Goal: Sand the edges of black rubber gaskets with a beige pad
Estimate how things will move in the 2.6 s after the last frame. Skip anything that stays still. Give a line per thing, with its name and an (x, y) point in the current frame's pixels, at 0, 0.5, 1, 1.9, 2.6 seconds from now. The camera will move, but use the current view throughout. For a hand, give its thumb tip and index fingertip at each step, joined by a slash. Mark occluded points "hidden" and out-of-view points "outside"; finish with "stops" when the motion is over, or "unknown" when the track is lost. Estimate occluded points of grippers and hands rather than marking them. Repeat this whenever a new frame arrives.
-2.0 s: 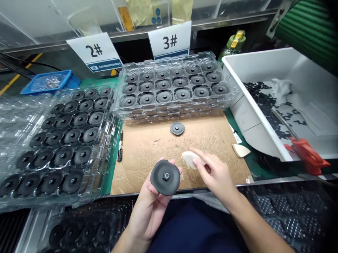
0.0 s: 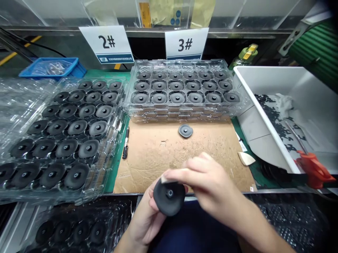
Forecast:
black rubber gasket: (169, 195) (148, 193) (152, 192) (159, 189) (145, 195)
beige wedge-shaped pad: (166, 179) (181, 166) (138, 197) (162, 201) (164, 165)
left hand: (160, 195)/(169, 171) (128, 205)/(148, 172) unknown
right hand: (180, 188)/(160, 188) (187, 166)/(178, 162) (162, 197)/(141, 195) (164, 206)/(149, 196) (171, 164)/(164, 158)

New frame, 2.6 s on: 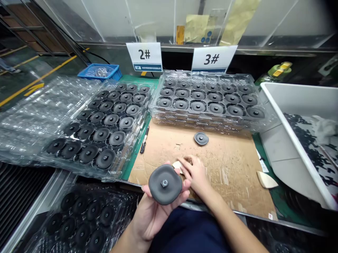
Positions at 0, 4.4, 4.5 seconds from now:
black rubber gasket: (165, 184) (243, 80) (243, 80)
black rubber gasket: hidden (239, 205) (226, 204)
left hand: (147, 183)/(166, 165) (223, 204)/(257, 198) (215, 205)/(239, 191)
right hand: (184, 167)/(179, 160) (252, 192)/(214, 183) unknown

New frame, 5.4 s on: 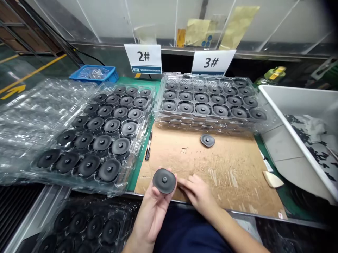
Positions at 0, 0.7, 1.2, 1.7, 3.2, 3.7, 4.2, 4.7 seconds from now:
black rubber gasket: (164, 181) (181, 185) (215, 197) hidden (211, 205) (207, 186) (199, 188) (209, 203)
beige wedge-shaped pad: hidden (184, 198) (228, 203) (222, 220) (214, 195) (231, 190) (216, 209) (220, 185)
left hand: (156, 183)/(158, 166) (183, 189)/(180, 172) (215, 210)/(207, 178) (216, 203)/(227, 210) (205, 206)/(208, 186) (205, 198)/(195, 169) (205, 194)/(193, 172) (210, 195)/(208, 181)
right hand: (186, 181)/(179, 176) (191, 194)/(176, 189) (239, 210)/(224, 200) (243, 229)/(227, 226) (237, 202)/(212, 199) (239, 192)/(231, 178) (222, 210)/(206, 197) (242, 209)/(219, 195)

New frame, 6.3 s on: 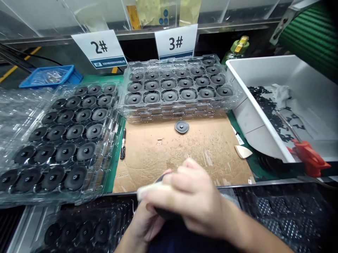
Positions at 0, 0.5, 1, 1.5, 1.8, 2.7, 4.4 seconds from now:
black rubber gasket: (167, 197) (162, 187) (159, 191) (161, 187) (159, 190) (167, 192) (164, 172)
beige wedge-shaped pad: (152, 190) (183, 166) (151, 171) (153, 194) (182, 167) (158, 176) (146, 162)
left hand: (159, 199)/(167, 171) (155, 194)/(161, 168) (158, 186)/(164, 168) (162, 191)/(167, 172) (152, 199)/(160, 170) (165, 196)/(168, 170) (163, 168)/(170, 159)
right hand: (174, 190)/(154, 188) (186, 167)/(178, 160) (161, 185)/(148, 168) (167, 197)/(147, 201) (186, 168)/(177, 161) (178, 179)/(159, 181) (166, 155)/(150, 157)

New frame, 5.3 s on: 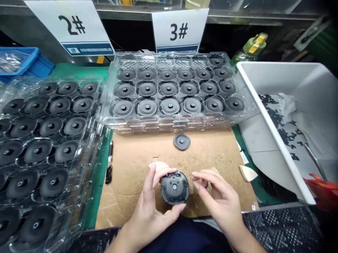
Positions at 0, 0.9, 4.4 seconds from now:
black rubber gasket: (175, 188) outside hidden
left hand: (177, 204)/(151, 166) outside/(188, 222) unknown
right hand: (195, 184)/(190, 175) outside unknown

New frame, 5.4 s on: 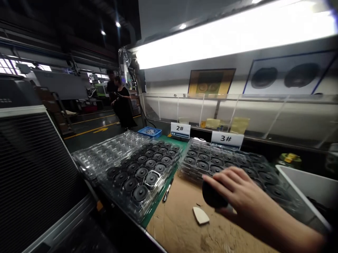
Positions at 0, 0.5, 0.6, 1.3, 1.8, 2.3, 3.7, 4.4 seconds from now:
black rubber gasket: (214, 193) (198, 197) (195, 198) (182, 202) (184, 201) (198, 216) hidden (208, 226)
beige wedge-shaped pad: (201, 215) (201, 215) (201, 215) (199, 207) (198, 223) (197, 197) (210, 228) (222, 231)

